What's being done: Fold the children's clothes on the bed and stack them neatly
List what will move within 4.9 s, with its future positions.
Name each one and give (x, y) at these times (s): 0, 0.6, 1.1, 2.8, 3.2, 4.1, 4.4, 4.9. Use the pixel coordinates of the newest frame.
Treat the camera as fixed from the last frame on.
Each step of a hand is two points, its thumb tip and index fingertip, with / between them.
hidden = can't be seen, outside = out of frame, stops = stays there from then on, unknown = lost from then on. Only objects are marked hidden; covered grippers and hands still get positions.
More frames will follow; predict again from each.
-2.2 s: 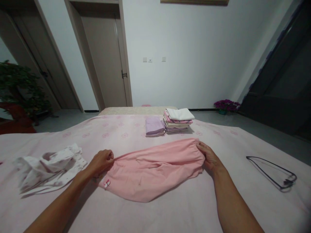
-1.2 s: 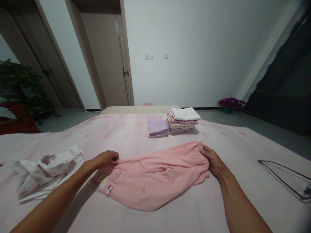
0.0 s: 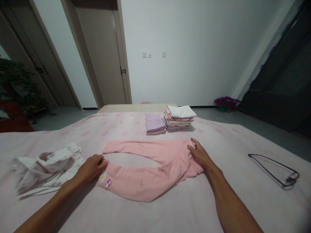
pink children's pants: (163, 173) (161, 170) (163, 169) (164, 165) (164, 166) (162, 171) (162, 172) (163, 170)
left hand: (107, 161)/(101, 166) (95, 170)/(89, 172) (115, 140)/(111, 144) (107, 176)/(102, 179) (97, 193)/(93, 190) (90, 216)/(98, 214) (100, 210)/(95, 215) (134, 169)/(132, 176)
right hand: (187, 146)/(190, 138) (196, 155)/(197, 152) (192, 145)/(193, 145) (197, 161)/(202, 152) (205, 168)/(204, 156) (183, 195)/(173, 196) (177, 183)/(171, 182) (185, 150)/(181, 147)

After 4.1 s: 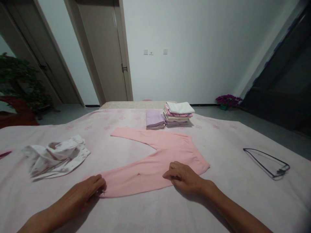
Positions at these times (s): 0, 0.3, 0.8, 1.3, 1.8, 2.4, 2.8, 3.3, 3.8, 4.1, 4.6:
left hand: (95, 196)/(101, 194) (103, 190)/(99, 194) (134, 157)/(131, 163) unknown
right hand: (178, 181)/(169, 181) (172, 170)/(167, 170) (181, 142)/(178, 140) (173, 144)/(175, 137) (173, 144)/(175, 137) (173, 145)/(172, 139) (172, 144)/(174, 138) (178, 142)/(180, 136) (170, 145)/(172, 138) (163, 157)/(165, 147) (181, 152)/(183, 143)

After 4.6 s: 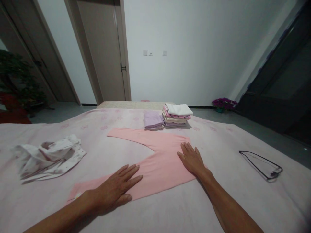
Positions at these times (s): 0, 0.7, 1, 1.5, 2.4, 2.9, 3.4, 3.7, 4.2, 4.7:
pink children's pants: (158, 162) (158, 162) (158, 162) (159, 160) (146, 169) (146, 176) (147, 181) (148, 178) (153, 147) (153, 147)
left hand: (131, 198)/(143, 178) (100, 167)/(105, 161) (110, 135)/(112, 135) (119, 127)/(120, 127) (88, 158)/(87, 156) (65, 211)/(66, 209) (79, 190)/(71, 192) (83, 177)/(80, 181) (107, 141)/(104, 140) (105, 145)/(101, 142)
right hand: (180, 153)/(182, 145) (180, 154)/(182, 145) (185, 141)/(184, 140) (185, 137)/(184, 138) (197, 147)/(196, 146) (205, 165)/(207, 167) unknown

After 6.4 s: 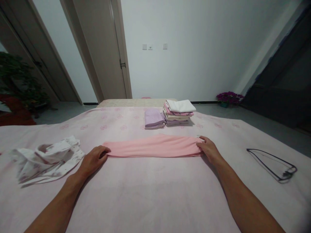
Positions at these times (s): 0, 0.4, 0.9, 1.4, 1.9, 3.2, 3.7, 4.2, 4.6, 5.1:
pink children's pants: (154, 147) (153, 147) (154, 147) (152, 148) (152, 148) (152, 149) (154, 149) (154, 149) (154, 149) (160, 148)
left hand: (106, 155)/(108, 153) (105, 155)/(108, 153) (104, 156)/(108, 154) (95, 150)/(99, 148) (104, 146)/(102, 149) (102, 145)/(103, 144) (121, 150)/(123, 143) (123, 145)/(123, 142) (154, 131)/(153, 135) (163, 133)/(159, 137)
right hand: (197, 144)/(198, 137) (197, 146)/(198, 142) (197, 148)/(199, 140) (200, 139)/(198, 135) (190, 146)/(187, 143) (190, 146)/(187, 144) (185, 148)/(183, 142) (188, 144)/(186, 141) (191, 145)/(191, 138) (190, 145)/(190, 139)

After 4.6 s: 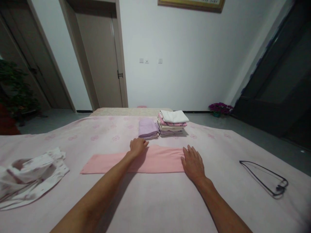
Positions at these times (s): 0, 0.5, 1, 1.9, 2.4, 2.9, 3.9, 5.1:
pink children's pants: (148, 161) (153, 161) (154, 159) (134, 160) (134, 160) (137, 154) (131, 153) (152, 158)
left hand: (147, 142)/(145, 146) (156, 144)/(152, 148) (154, 142)/(152, 144) (158, 160)/(160, 150) (154, 160)/(156, 158) (150, 166)/(155, 161) (150, 166)/(154, 155) (150, 165)/(153, 155)
right hand: (184, 157)/(184, 149) (184, 157)/(183, 151) (183, 158)/(183, 150) (184, 156)/(184, 148) (177, 158)/(177, 150) (160, 141)/(162, 145) (163, 143)/(163, 139) (185, 150)/(191, 149)

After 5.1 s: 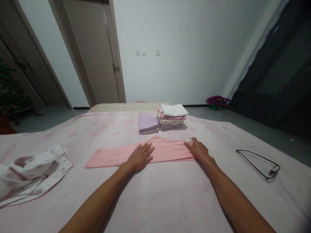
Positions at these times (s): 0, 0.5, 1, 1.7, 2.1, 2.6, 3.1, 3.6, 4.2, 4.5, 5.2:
pink children's pants: (155, 150) (145, 156) (145, 156) (141, 155) (143, 154) (145, 152) stops
left hand: (152, 157)/(155, 148) (152, 158)/(155, 149) (123, 157)/(125, 151) (94, 156)/(92, 158) (93, 151)/(91, 155) (91, 154)/(90, 157) (112, 155)/(115, 149) (116, 159)/(117, 149) (97, 155)/(92, 153) (95, 155)/(92, 156) (94, 154)/(92, 156)
right hand: (186, 142)/(191, 141) (176, 150)/(176, 142) (177, 150)/(177, 143) (179, 148)/(178, 144) (179, 148)/(178, 144) (179, 148)/(178, 145) (177, 151)/(174, 146) (176, 151)/(174, 146) (184, 147)/(183, 142) (189, 145)/(190, 140) (189, 148)/(193, 147)

